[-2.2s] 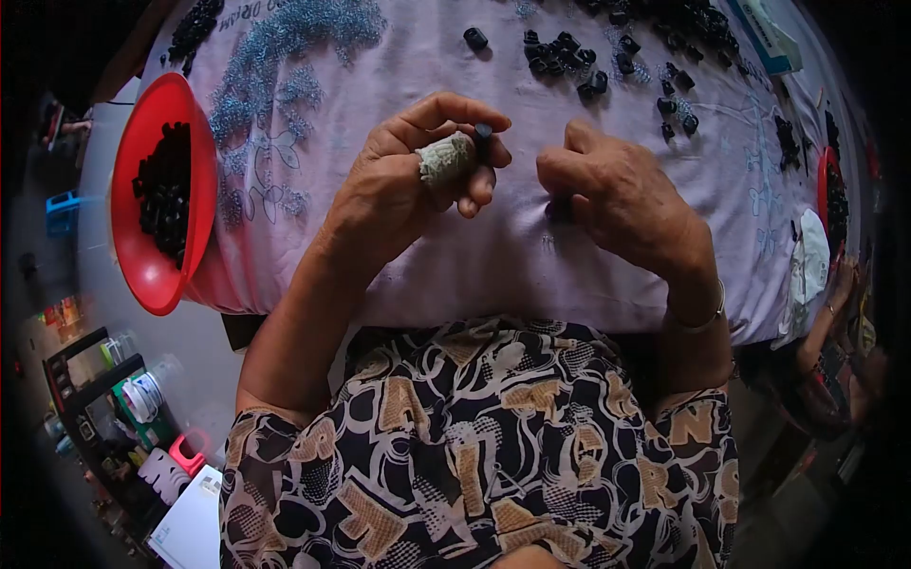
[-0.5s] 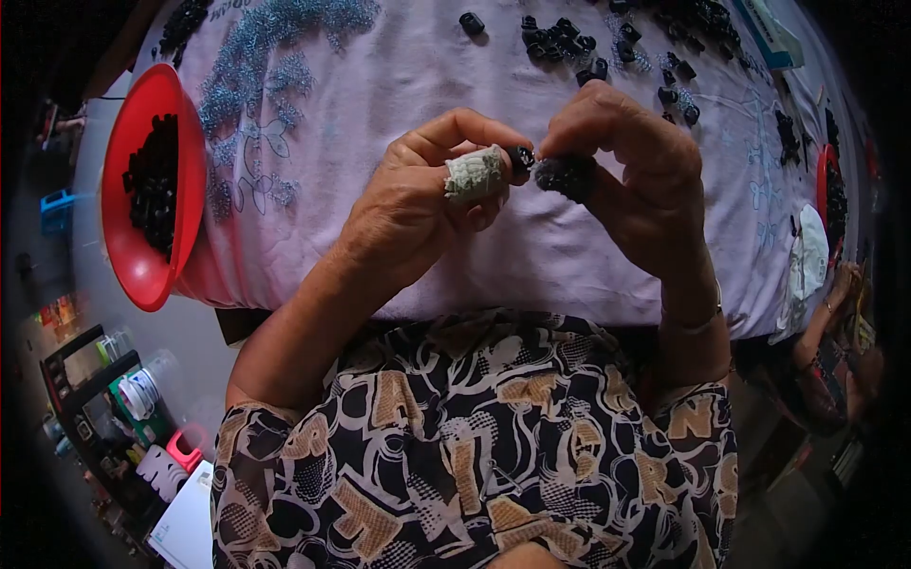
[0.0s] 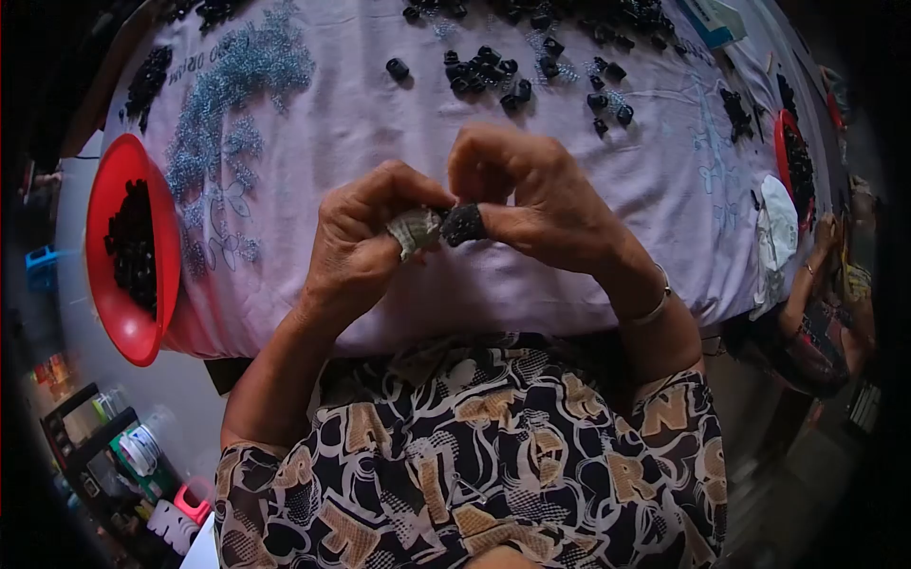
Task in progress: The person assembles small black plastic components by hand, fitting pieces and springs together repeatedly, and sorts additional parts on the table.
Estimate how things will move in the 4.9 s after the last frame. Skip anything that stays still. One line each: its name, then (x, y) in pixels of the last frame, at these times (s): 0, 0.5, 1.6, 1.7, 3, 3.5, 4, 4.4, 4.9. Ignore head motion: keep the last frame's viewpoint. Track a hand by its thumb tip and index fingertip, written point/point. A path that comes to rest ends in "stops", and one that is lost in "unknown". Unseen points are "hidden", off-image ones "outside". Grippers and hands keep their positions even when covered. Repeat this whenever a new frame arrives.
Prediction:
black plastic housing: (447, 216) (401, 171) (402, 166) (402, 166) (429, 184) (431, 184) (435, 192) (441, 203) (445, 199)
small black plastic insert: hidden hidden (472, 167) (472, 167) (447, 178) (446, 182) (446, 190) (450, 202) (455, 194)
left hand: (422, 226)/(445, 199) (380, 165)/(403, 157) unknown
right hand: (468, 205)/(471, 199) (499, 177)/(469, 175) (518, 151)/(502, 133) (501, 161)/(488, 143) (458, 184)/(450, 164) (470, 187)/(457, 179) (470, 194)/(458, 191) (470, 199)/(462, 198) (469, 189)/(464, 180)

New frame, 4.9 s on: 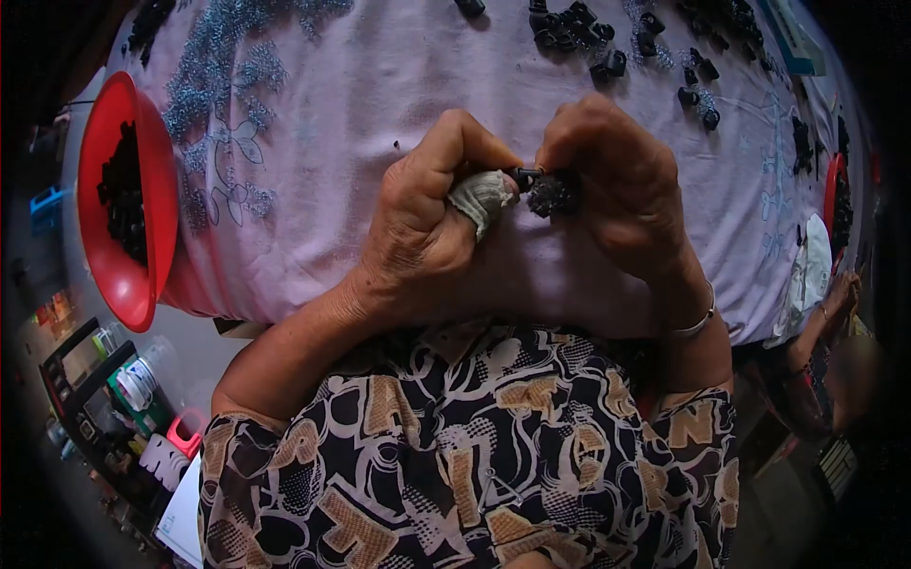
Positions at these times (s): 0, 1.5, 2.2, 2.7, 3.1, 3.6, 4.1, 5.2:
black plastic housing: (522, 178) (513, 154) hidden hidden (504, 162) (517, 164) hidden hidden
left hand: (503, 184)/(505, 171) (491, 165)/(505, 154) (487, 141)/(499, 131) (494, 163)/(497, 115) (469, 169)/(494, 107) (472, 132)/(477, 97) (484, 175)/(506, 119) (463, 1)/outside
right hand: (553, 172)/(556, 164) (529, 186)/(529, 140) (513, 168)/(520, 135) (508, 182)/(519, 150) (511, 176)/(521, 145) (511, 181)/(525, 155) (490, 212)/(509, 165) (506, 177)/(518, 161)

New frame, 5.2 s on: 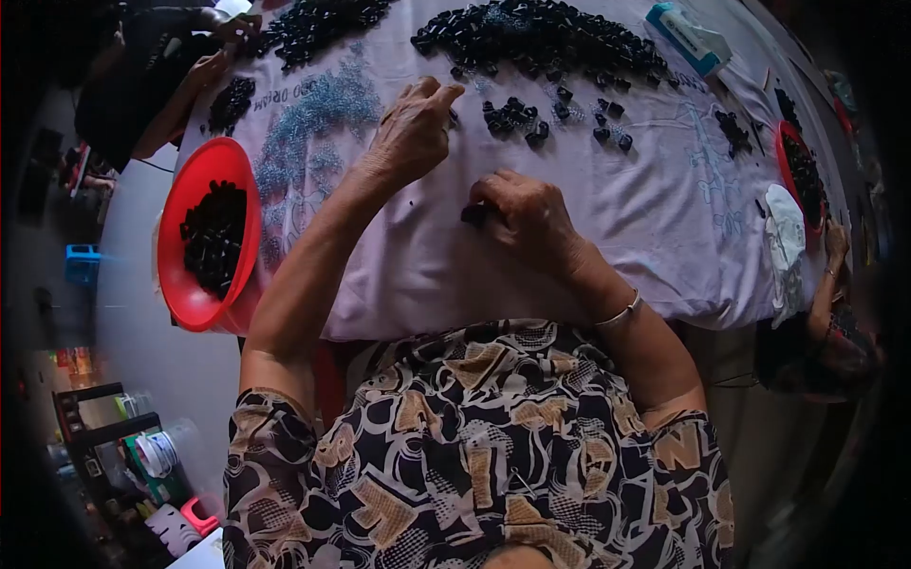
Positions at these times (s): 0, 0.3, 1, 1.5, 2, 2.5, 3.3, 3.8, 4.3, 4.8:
black plastic housing: (451, 117) (452, 139) (453, 199) (460, 198) (456, 196) (455, 192) (459, 199) (471, 203) (476, 213) (474, 212)
small metal spring: hidden hidden hidden hidden (514, 175) (511, 177) (507, 181) (485, 203) hidden hidden
left hand: (441, 114)/(457, 93) (447, 158)/(452, 149) (434, 198)/(460, 192) (438, 198)/(457, 190) (435, 197)/(457, 190) (436, 201)/(457, 182) (439, 201)/(456, 188) (456, 202)/(466, 199) (462, 215)/(472, 207) (474, 240)/(481, 224)
right hand: (480, 213)/(484, 200) (476, 216)/(481, 202) (528, 142)/(513, 137) (512, 72)/(511, 66) (541, 185)/(524, 167) (521, 181)/(504, 169) (532, 164)/(510, 179) (501, 189)/(491, 198) (488, 206)/(485, 204) (482, 208)/(484, 208)

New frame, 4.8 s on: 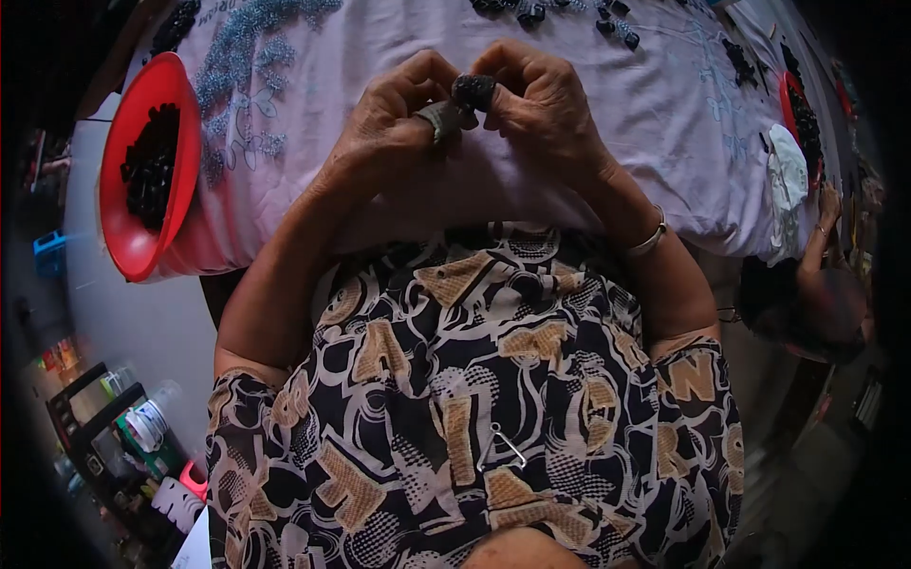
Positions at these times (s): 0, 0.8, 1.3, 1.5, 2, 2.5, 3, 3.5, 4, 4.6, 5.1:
small black plastic insert: hidden hidden (469, 36) (469, 36) (469, 36) (481, 55) (490, 72) (498, 88) (493, 92) (486, 93) (461, 74)
black plastic housing: hidden (524, 15) (510, 29) (515, 41) stops
left hand: (459, 123)/(467, 104) (440, 99)/(454, 86) (434, 111)/(457, 90) (435, 112)/(459, 90) (431, 110)/(457, 88) (436, 112)/(462, 89) (432, 102)/(459, 82) (431, 104)/(458, 83) (433, 103)/(460, 83) (427, 104)/(460, 82) (439, 113)/(468, 92)
right hand: (470, 84)/(471, 86) (588, 29)/(572, 16) (564, 40)/(526, 17) (620, 60)/(590, 38) (528, 46)/(508, 28) (508, 71)/(495, 51) (504, 83)/(502, 66) (523, 89)/(508, 69) (527, 89)/(505, 69) (516, 97)/(500, 80) (504, 100)/(484, 76)

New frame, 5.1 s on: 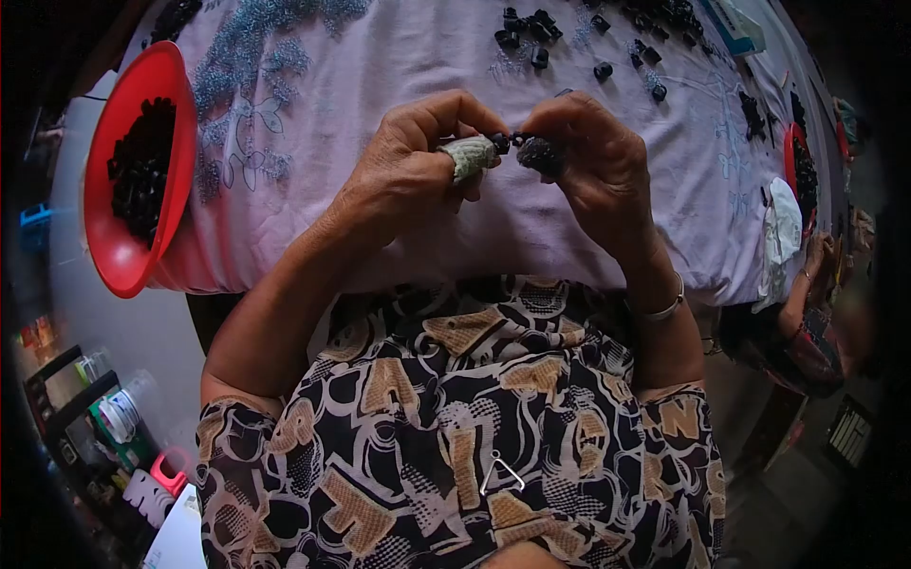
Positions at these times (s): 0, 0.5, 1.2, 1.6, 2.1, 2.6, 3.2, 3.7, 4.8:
small black plastic insert: (518, 139) (514, 152) (513, 152) (511, 154) (509, 160) hidden hidden hidden hidden
left hand: (469, 159)/(503, 139) (474, 160)/(505, 149) (478, 161)/(505, 151) (480, 158)/(506, 153) (467, 162)/(499, 155) (484, 152)/(502, 152) (471, 163)/(503, 157) (464, 167)/(501, 158) (472, 169)/(495, 157)
right hand: (538, 153)/(525, 128) (538, 151)/(520, 148) (544, 161)/(525, 148) (539, 162)/(526, 146) (535, 167)/(524, 158) (534, 172)/(511, 149) (524, 165)/(510, 147) (514, 153)/(518, 158) (517, 158)/(521, 159)

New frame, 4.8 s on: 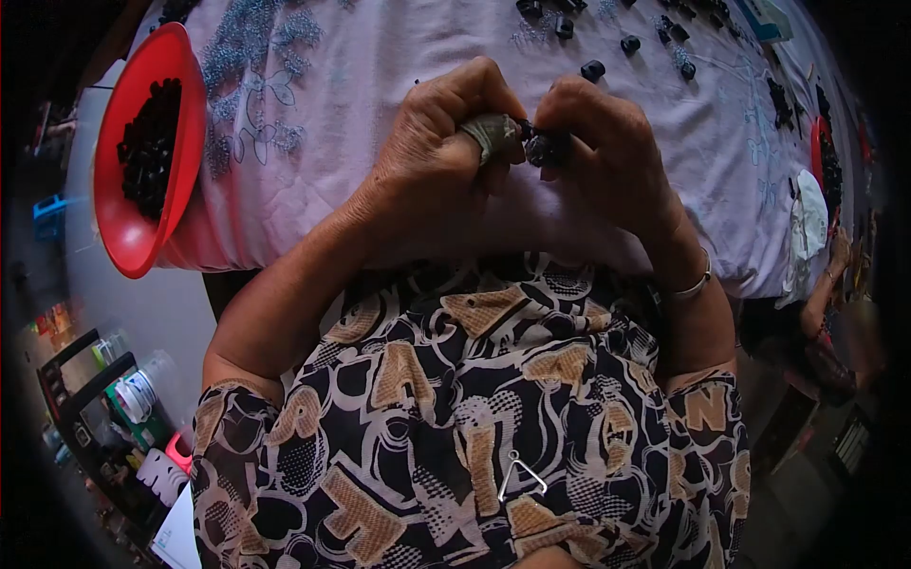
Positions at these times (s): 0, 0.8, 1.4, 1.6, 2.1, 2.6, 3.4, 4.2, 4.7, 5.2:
black plastic housing: (522, 129) (521, 131) (525, 112) (525, 112) (521, 111) (523, 108) hidden hidden hidden hidden
left hand: (493, 138)/(518, 125) (486, 137)/(518, 127) (507, 113)/(527, 90) (506, 110)/(524, 93) (490, 122)/(520, 98) (478, 79)/(507, 66) (330, 59)/outside (513, 127)/(535, 112) (517, 145)/(540, 132) (510, 117)/(529, 91)
right hand: (542, 128)/(546, 129) (539, 122)/(539, 118) (536, 132)/(541, 98) (529, 138)/(539, 104) (532, 134)/(533, 98) (541, 140)/(527, 80) (545, 137)/(551, 68) (689, 72)/(676, 49) (673, 42)/(667, 24) (675, 59)/(629, 41)

